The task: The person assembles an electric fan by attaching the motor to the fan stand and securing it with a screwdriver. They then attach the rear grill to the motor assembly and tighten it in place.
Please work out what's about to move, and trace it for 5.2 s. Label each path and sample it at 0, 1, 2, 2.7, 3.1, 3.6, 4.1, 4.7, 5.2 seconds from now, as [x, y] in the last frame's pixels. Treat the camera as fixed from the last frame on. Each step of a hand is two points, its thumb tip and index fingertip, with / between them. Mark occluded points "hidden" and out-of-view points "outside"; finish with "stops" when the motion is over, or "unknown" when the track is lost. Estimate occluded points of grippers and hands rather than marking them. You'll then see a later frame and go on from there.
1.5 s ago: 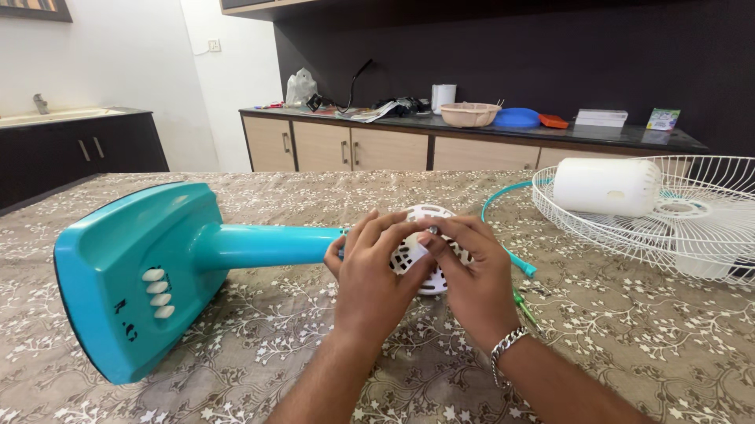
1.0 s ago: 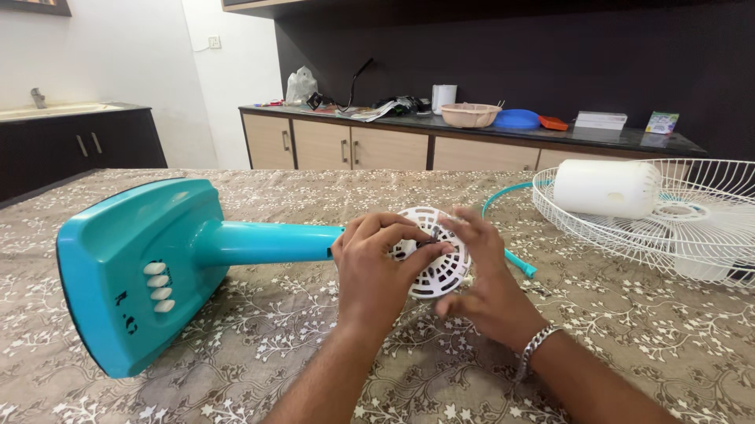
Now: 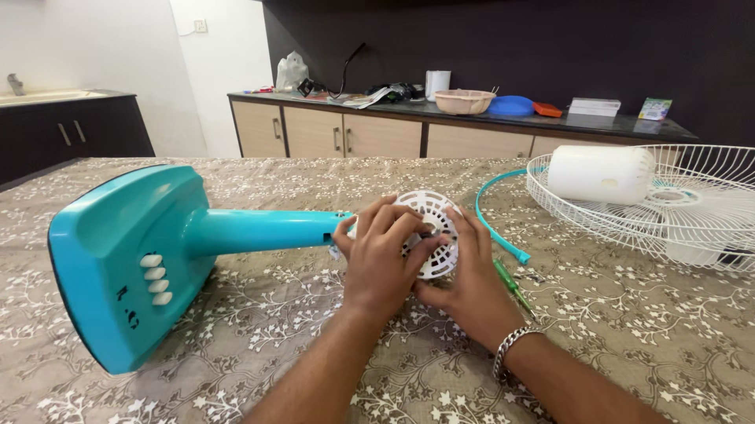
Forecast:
small metal screw: hidden hidden hidden hidden [539, 276] [538, 278] [534, 258] [489, 201] [436, 220]
right hand: [415, 287]/[452, 206] [414, 288]/[468, 209] [418, 286]/[467, 210] [491, 216]/[492, 226] [540, 266]/[544, 272] [534, 283]/[552, 294] [534, 249]/[539, 266] [492, 204]/[484, 223] [448, 216]/[438, 221]

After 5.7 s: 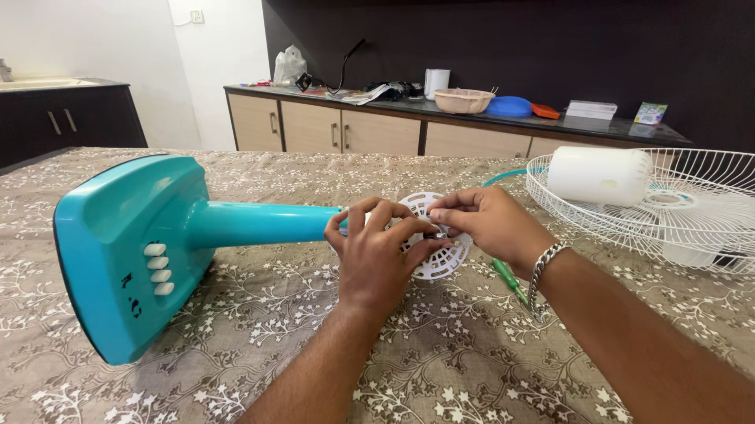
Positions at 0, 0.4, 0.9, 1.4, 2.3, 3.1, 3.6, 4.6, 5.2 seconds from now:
green-handled screwdriver: [512, 283] [512, 283] [512, 283] [512, 283] [512, 283] [521, 169] [471, 205] [446, 206] [455, 202]
right hand: [437, 216]/[431, 216] [433, 213]/[433, 213] [436, 214]/[440, 215] [433, 209]/[439, 214] [473, 231]/[494, 239] [511, 175]/[506, 173] [464, 211]/[476, 197] [443, 222]/[447, 184] [454, 207]/[450, 177]

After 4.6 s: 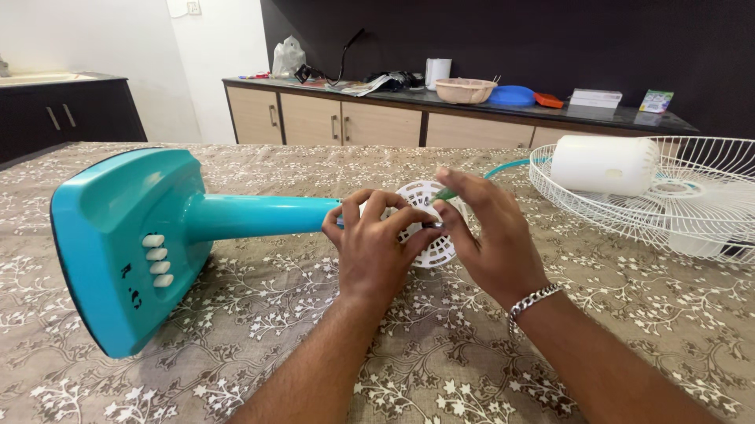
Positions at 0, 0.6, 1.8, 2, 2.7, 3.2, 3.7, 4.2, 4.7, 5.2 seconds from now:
green-handled screwdriver: [445, 194] [454, 188] [444, 195] [445, 199] [440, 202] hidden hidden hidden [446, 200] [547, 171]
right hand: [443, 212]/[446, 174] [454, 197]/[450, 166] [448, 209]/[440, 174] [447, 211]/[438, 177] [443, 206]/[438, 173] [440, 211]/[427, 179] [441, 206]/[435, 173] [439, 206]/[433, 169] [440, 210]/[443, 176] [520, 175]/[517, 180]

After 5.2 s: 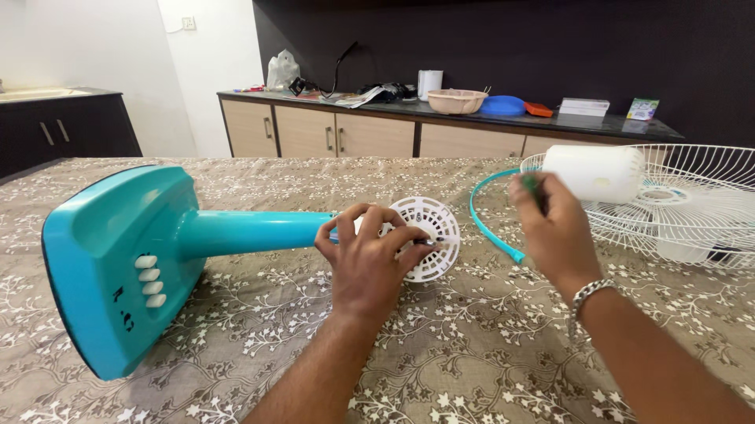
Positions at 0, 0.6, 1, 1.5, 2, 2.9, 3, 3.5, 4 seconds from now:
green-handled screwdriver: [532, 185] [522, 264] [528, 266] [518, 271] [485, 257] [476, 256] [479, 257] [471, 256] [478, 255]
left hand: [431, 252]/[419, 242] [433, 238]/[417, 230] [428, 226]/[412, 220] [430, 230]/[414, 223] [431, 233]/[414, 222] [429, 227]/[412, 221] stops
right hand: [508, 187]/[506, 192] [513, 282]/[506, 267] [515, 286]/[513, 279] [520, 280]/[504, 274] [492, 271]/[494, 268] [449, 251]/[448, 256] [450, 251]/[450, 262] [447, 253]/[441, 268] [453, 252]/[443, 257]

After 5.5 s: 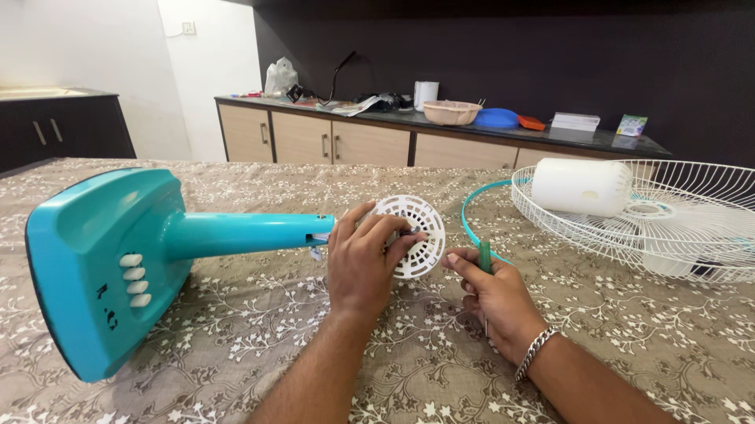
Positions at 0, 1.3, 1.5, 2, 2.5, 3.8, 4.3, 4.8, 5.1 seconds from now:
green-handled screwdriver: [485, 263] [455, 231] [456, 234] [458, 231] [454, 236] [450, 248] stops
small metal screw: [446, 258] [429, 235] [429, 236] [425, 236] stops
right hand: [454, 260]/[449, 258] [431, 235]/[435, 239] [429, 238]/[434, 241] [422, 240]/[434, 245] [421, 241]/[431, 240] [422, 246]/[425, 235] [423, 250]/[426, 235] [425, 247]/[431, 234] [426, 243]/[428, 234]

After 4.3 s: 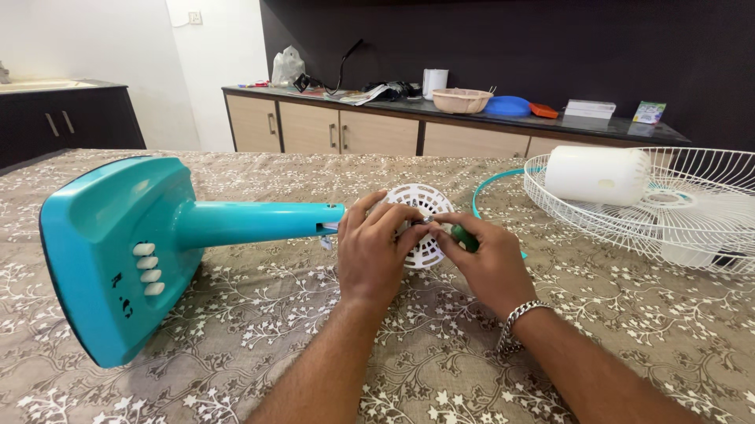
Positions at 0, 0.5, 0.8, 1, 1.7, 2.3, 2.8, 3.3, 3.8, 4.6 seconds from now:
green-handled screwdriver: [464, 238] [464, 235] [462, 233] [462, 234] [488, 206] [478, 212] [473, 213] [466, 214] [460, 209] [460, 212]
right hand: [435, 237]/[437, 222] [436, 234]/[442, 221] [437, 230]/[439, 221] [441, 231]/[441, 223] [483, 202]/[477, 202] [466, 212]/[471, 205] [461, 217]/[465, 205] [452, 222]/[467, 178] [461, 219]/[461, 169] [456, 217]/[455, 178]

